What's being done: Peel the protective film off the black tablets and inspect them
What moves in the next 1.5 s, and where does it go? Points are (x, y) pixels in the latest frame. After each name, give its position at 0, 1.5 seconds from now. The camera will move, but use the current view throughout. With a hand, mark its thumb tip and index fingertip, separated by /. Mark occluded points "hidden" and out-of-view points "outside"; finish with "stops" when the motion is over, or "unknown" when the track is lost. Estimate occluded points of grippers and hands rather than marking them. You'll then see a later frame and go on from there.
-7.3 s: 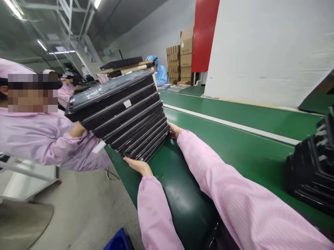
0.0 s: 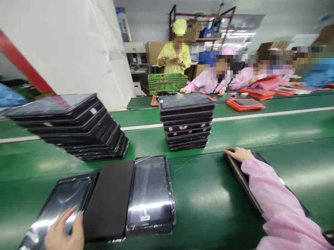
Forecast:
left hand: (79, 211)/(80, 205) (112, 203)/(113, 189)
right hand: (224, 152)/(228, 151) (159, 184)/(164, 181)

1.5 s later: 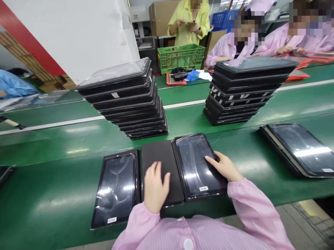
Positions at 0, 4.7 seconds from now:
pair of film-covered black tablets: (198, 165) (205, 171)
left hand: (167, 172)/(162, 162) (208, 146)/(202, 114)
right hand: (205, 156)/(206, 154) (205, 143)/(205, 115)

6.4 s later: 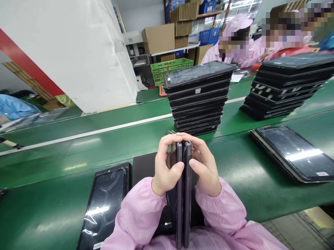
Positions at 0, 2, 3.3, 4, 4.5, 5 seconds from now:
pair of film-covered black tablets: (183, 191) (167, 171) (172, 163) (172, 159) (175, 151) (173, 151)
left hand: (185, 162)/(182, 140) (145, 134)/(153, 143) (151, 134)/(154, 145) (152, 133)/(155, 143) (154, 132)/(158, 141) (153, 132)/(157, 141)
right hand: (186, 159)/(181, 138) (171, 206)/(173, 148) (188, 171)/(173, 146) (184, 188)/(173, 142) (196, 173)/(176, 138) (185, 161)/(175, 136)

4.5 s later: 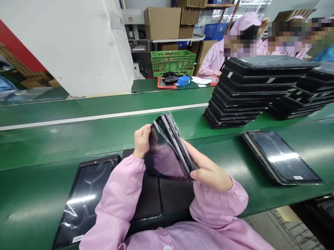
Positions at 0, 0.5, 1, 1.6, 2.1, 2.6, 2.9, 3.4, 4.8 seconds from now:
pair of film-covered black tablets: (170, 148) (167, 147) (168, 144) (168, 160) (169, 170) (172, 182) (171, 183) (173, 184) (171, 181)
left hand: (148, 125)/(152, 135) (147, 125)/(151, 135) (148, 124)/(147, 136) (145, 128)/(149, 138) (148, 132)/(155, 139) (150, 139)/(158, 143) (150, 139)/(159, 143) (150, 140)/(160, 145) (151, 139)/(160, 141)
right hand: (189, 173)/(172, 134) (179, 160)/(171, 132) (188, 153)/(178, 132) (185, 183)/(173, 148) (183, 180)/(175, 162) (194, 180)/(174, 167) (190, 186)/(177, 164) (183, 189)/(177, 171) (181, 184)/(176, 166)

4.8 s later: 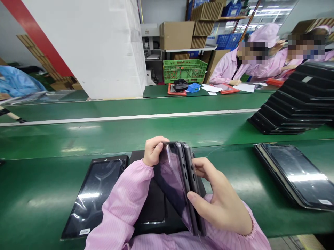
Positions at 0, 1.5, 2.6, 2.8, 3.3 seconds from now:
pair of film-covered black tablets: (179, 186) (159, 161) (157, 154) (158, 154) (159, 157)
left hand: (162, 143)/(170, 146) (134, 116)/(145, 124) (144, 119)/(144, 129) (144, 118)/(144, 128) (146, 119)/(148, 127)
right hand: (190, 190)/(185, 171) (168, 204)/(158, 173) (177, 193)/(170, 186) (178, 193)/(172, 186) (174, 198)/(179, 194)

